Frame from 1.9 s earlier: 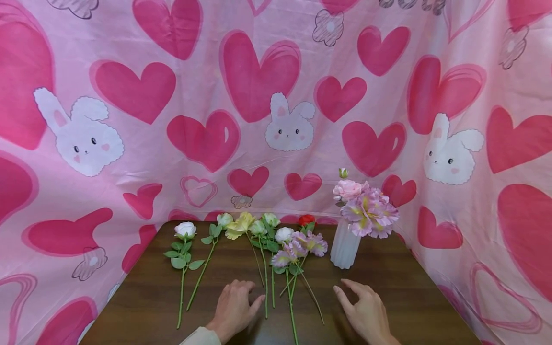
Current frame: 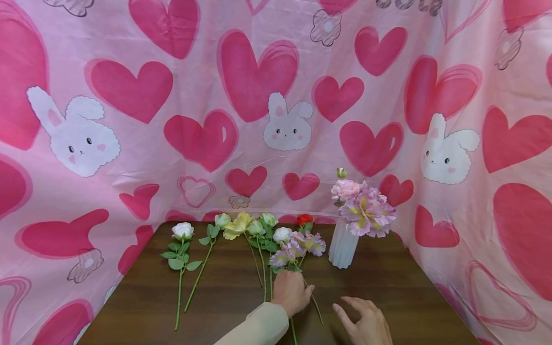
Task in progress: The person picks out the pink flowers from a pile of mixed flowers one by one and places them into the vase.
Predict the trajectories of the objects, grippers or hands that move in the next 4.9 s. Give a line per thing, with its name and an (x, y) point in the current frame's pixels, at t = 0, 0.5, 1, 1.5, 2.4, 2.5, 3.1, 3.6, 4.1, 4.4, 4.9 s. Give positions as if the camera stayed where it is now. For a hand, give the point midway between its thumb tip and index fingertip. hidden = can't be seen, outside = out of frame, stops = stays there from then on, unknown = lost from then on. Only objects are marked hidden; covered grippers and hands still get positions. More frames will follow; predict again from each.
pink-purple iris flower: (286, 255) (286, 255) (286, 255) (287, 252) (287, 238) (287, 238) (291, 238) (304, 240) (315, 241) (321, 242) (331, 246)
left hand: (307, 293) (310, 291) (311, 295) (305, 298) (296, 290) (296, 289) (296, 296) (308, 297) (316, 297) (318, 299) (321, 301)
right hand: (338, 306) (339, 306) (340, 305) (340, 305) (337, 301) (337, 301) (337, 299) (336, 295) (334, 285) (330, 280) (325, 275)

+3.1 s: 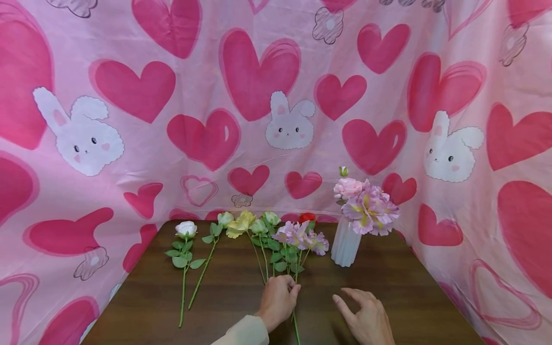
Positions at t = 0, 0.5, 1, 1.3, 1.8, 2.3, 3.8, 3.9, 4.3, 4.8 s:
pink-purple iris flower: (293, 237) (306, 238) (317, 240) (323, 240) (333, 244) (339, 249) (340, 238) (340, 234) (342, 218) (348, 202)
left hand: (299, 294) (310, 296) (319, 296) (321, 297) (324, 299) (322, 302) (296, 291) (293, 291) (283, 290) (278, 291)
right hand: (339, 297) (338, 293) (337, 283) (332, 278) (328, 273) (328, 273) (334, 255) (335, 251) (345, 239) (350, 216)

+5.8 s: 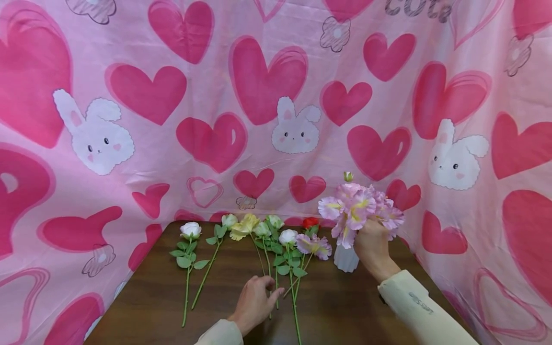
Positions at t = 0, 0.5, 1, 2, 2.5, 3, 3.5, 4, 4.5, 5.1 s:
left hand: (280, 294) (280, 295) (280, 296) (277, 296) (277, 295) (273, 293) (273, 292) (287, 286) (296, 285) (301, 284)

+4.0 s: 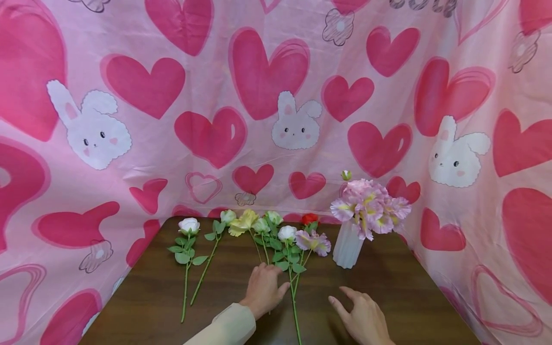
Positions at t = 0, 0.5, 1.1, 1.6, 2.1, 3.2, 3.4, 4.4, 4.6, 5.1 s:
pink-purple iris flower: (313, 243) (313, 243) (313, 243) (313, 243) (313, 242) (311, 233) (309, 230) (307, 227) (309, 228) (312, 233)
left hand: (287, 283) (296, 282) (301, 281) (298, 280) (294, 284) (291, 275) (290, 272) (284, 278) (285, 281) (283, 289)
right hand: (336, 296) (338, 299) (338, 299) (337, 299) (337, 299) (337, 298) (336, 297) (333, 294) (332, 292) (327, 289)

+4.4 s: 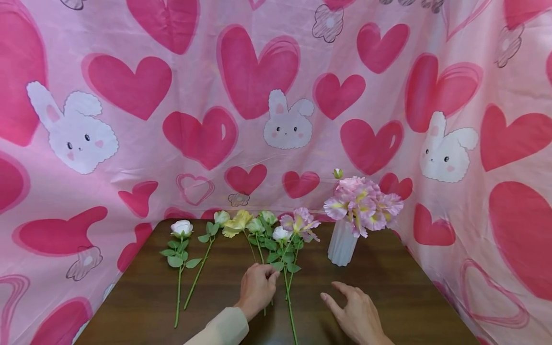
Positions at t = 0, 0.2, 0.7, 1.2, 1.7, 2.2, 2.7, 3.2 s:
pink-purple iris flower: (300, 226) (302, 227) (306, 232) (314, 238) (325, 244) (337, 253) (341, 256) (345, 254)
left hand: (279, 279) (279, 282) (277, 290) (282, 295) (289, 297) (295, 298) stops
right hand: (327, 292) (326, 291) (321, 288) (316, 288) (312, 283) (312, 274) (313, 277) (316, 273)

